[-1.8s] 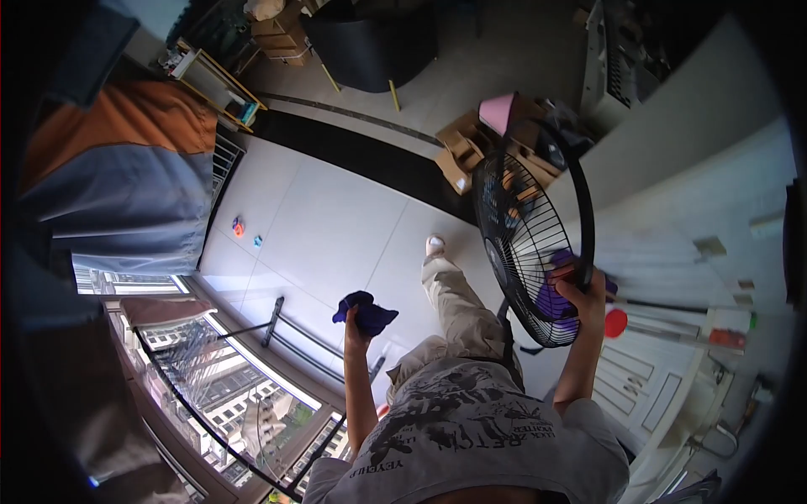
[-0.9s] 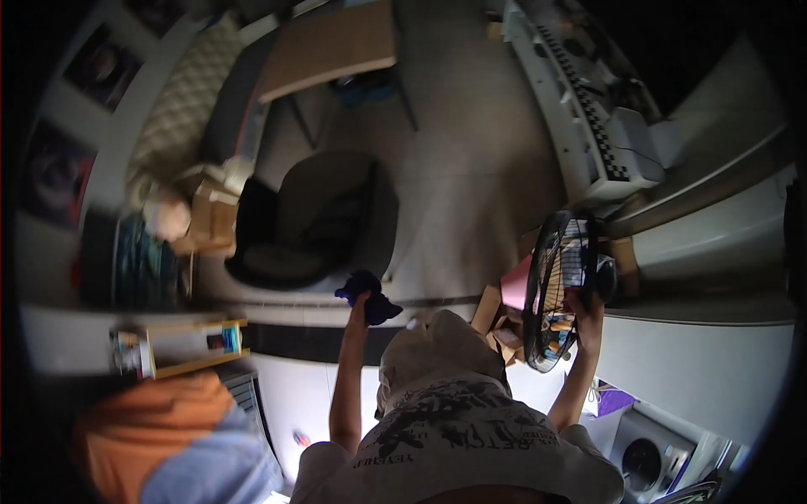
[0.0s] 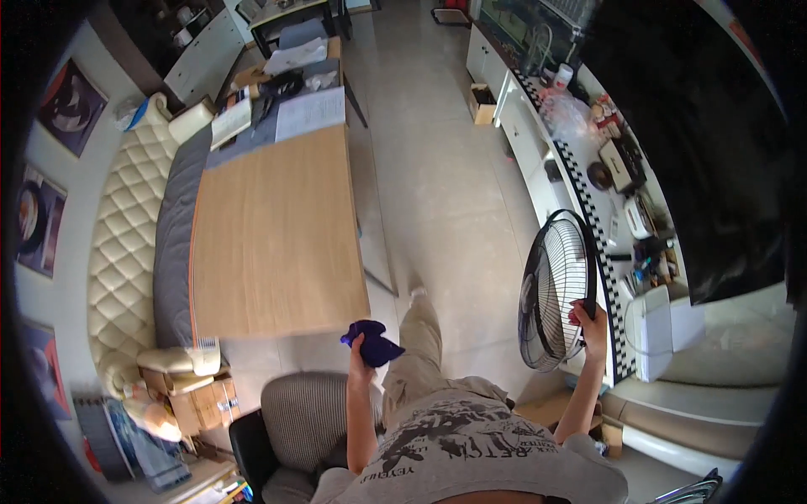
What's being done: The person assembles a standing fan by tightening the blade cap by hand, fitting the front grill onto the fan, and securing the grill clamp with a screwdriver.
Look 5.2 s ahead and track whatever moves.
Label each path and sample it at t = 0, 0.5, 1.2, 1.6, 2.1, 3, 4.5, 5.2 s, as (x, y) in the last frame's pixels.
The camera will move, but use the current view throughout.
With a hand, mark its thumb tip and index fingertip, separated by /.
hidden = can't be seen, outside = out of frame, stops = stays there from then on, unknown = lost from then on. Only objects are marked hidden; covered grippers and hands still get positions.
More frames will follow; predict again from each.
purple cloth: (373, 343) (374, 126) (386, 49) (417, 8) (428, 5) outside (590, 21) (605, 27)
black wire front fan grill: (555, 296) (515, 119) (454, 16) outside outside (517, 1) (592, 31) (595, 42)
black grill clamp ring: (564, 285) (521, 102) (458, 13) outside outside (521, 2) (597, 33) (599, 45)
red blade cap: (577, 314) (539, 117) (463, 19) outside outside hidden hidden hidden
wooden door with metal handle: hidden hidden hidden hidden hidden outside (620, 28) (618, 42)
left hand: (361, 335)/(371, 329) (365, 120)/(373, 123) (381, 44)/(387, 48) (414, 4)/(418, 11) (432, 1)/(433, 8) outside (586, 19)/(595, 24) (606, 27)/(609, 31)
right hand: (578, 305)/(575, 304) (538, 112)/(535, 116) (462, 17)/(463, 21) outside outside outside/(517, 4) (590, 28)/(592, 31) (593, 39)/(595, 44)

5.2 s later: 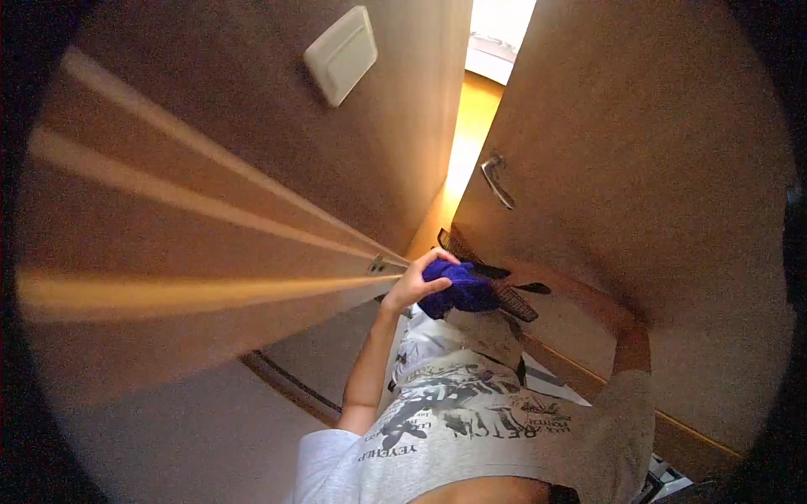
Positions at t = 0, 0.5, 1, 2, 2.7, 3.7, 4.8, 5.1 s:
purple cloth: (456, 287) (508, 292) (504, 250) (543, 95) (525, 126) (526, 106) (498, 96) (498, 96)
black wire front fan grill: (494, 285) (514, 330) (461, 272) (553, 180) (556, 161) (538, 175) (532, 208) (530, 213)
black grill clamp ring: (497, 268) (534, 331) (457, 245) (546, 189) (554, 175) (542, 162) (527, 225) (530, 223)
wooden door with metal handle: (618, 189) (680, 294) (643, 397) (468, 322) stops
left hand: (454, 283)/(456, 263) (529, 274)/(542, 233) (520, 277)/(561, 261) (557, 91)/(552, 94) (530, 122)/(526, 116) (532, 105)/(535, 95) (435, 122)/(441, 122) (437, 120)/(442, 119)
right hand: (512, 294)/(505, 278) (515, 322)/(513, 310) (472, 277)/(485, 259) (520, 221)/(517, 226) (551, 211)/(549, 214) (530, 194)/(533, 199) (484, 224)/(488, 226) (493, 229)/(495, 231)

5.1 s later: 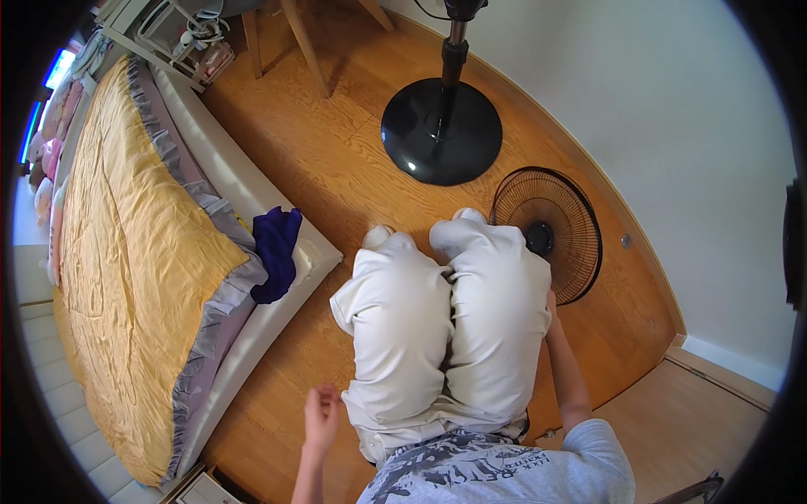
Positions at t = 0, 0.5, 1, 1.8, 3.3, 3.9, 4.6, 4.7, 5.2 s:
black grill clamp ring: (547, 234) (681, 245) (696, 349) (597, 310) (587, 309) stops
red blade cap: hidden (642, 269) (632, 273) hidden hidden hidden hidden (517, 114) hidden
black standing fan with red blades: (451, 60) (451, 60) (451, 60) (451, 60) outside hidden hidden hidden hidden
left hand: (334, 400)/(333, 392) (425, 321)/(436, 317) (449, 338)/(456, 317) (384, 423)/(363, 399) (344, 390)/(341, 377) (265, 274)/(257, 261) (530, 108)/(541, 95) (512, 97)/(528, 91) (443, 62)/(452, 36)
right hand: (526, 290)/(528, 284) (670, 262)/(657, 259) (648, 258)/(632, 262) (549, 290)/(548, 294) outside outside (494, 142)/(488, 58) (490, 135)/(494, 48) unknown

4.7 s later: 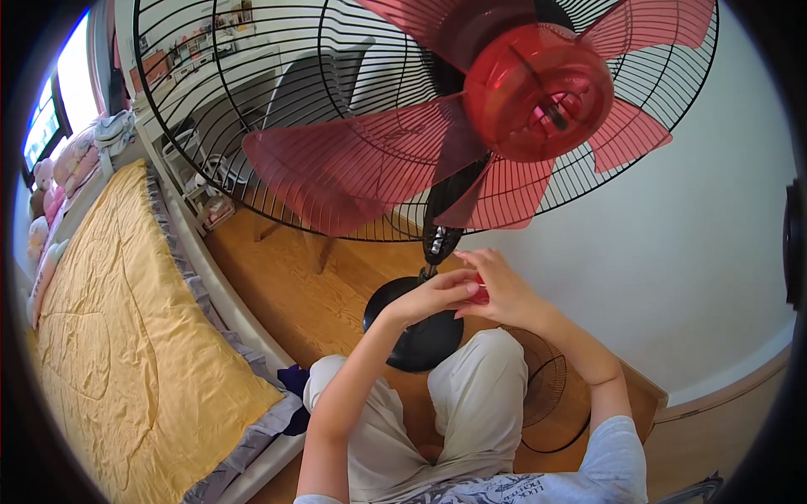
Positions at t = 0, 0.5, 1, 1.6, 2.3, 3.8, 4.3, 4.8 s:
red blade cap: (479, 292) (555, 234) (581, 107) (581, 113) (589, 112) (597, 101) (594, 94) (602, 96)
black standing fan with red blades: (507, 86) (512, 84) (518, 72) (516, 59) (521, 54) (526, 50) stops
left hand: (476, 283)/(484, 273) (432, 262)/(433, 238) (378, 216)/(346, 165) (335, 173)/(305, 148) (362, 182)/(345, 183) (368, 191)/(351, 189) (360, 190)/(347, 181) (367, 196)/(354, 185)
right hand: (464, 308)/(464, 254) (558, 259)/(571, 236) (602, 159)/(572, 110) (554, 131)/(614, 130) (588, 143)/(613, 113) (576, 110)/(626, 123) (576, 131)/(612, 87) (586, 134)/(621, 103)

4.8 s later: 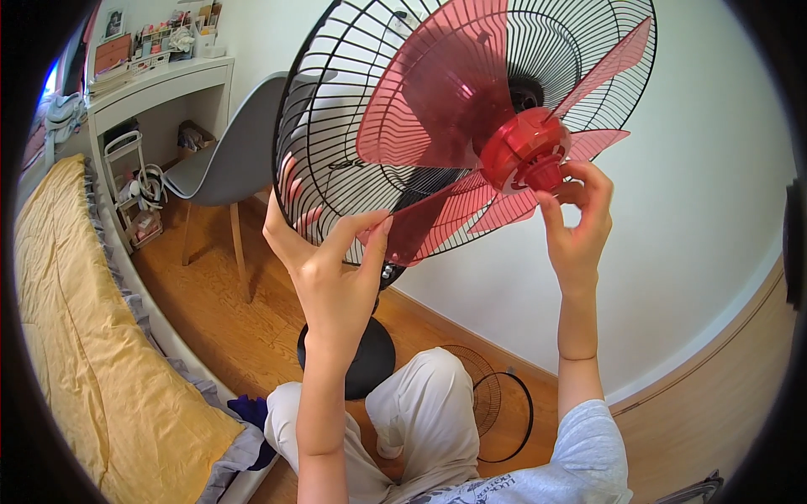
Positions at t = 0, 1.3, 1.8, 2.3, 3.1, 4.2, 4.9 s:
red blade cap: (543, 170) (547, 164) (537, 168) (536, 169) (526, 173) (517, 179) (516, 185)
black standing fan with red blades: (497, 129) (497, 127) (491, 123) (477, 121) (459, 121) (451, 129) (457, 138)
left hand: (382, 228)/(377, 218) (379, 224)/(373, 216) (372, 218)/(366, 211) (366, 225)/(360, 211) (353, 231)/(346, 230) (342, 241)/(332, 241) (341, 243)/(333, 241)
right hand: (530, 193)/(555, 175) (536, 179)/(556, 166) (517, 187)/(551, 168) (512, 191)/(536, 170) (506, 204)/(531, 177) (503, 197)/(544, 175) (500, 208)/(545, 179)

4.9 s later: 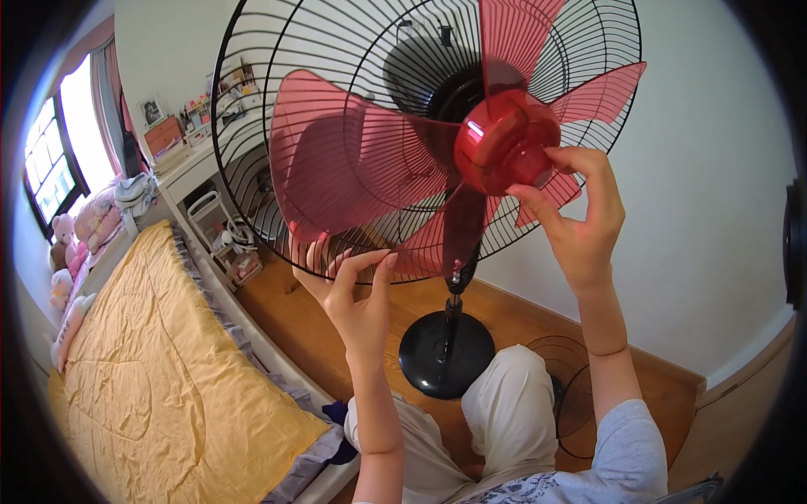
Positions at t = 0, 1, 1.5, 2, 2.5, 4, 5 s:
right hand: (521, 191)/(557, 147) (540, 189)/(545, 156) (540, 227)/(581, 179) (542, 215)/(582, 174) (517, 200)/(577, 153) (511, 201)/(551, 144) (533, 195)/(560, 150)

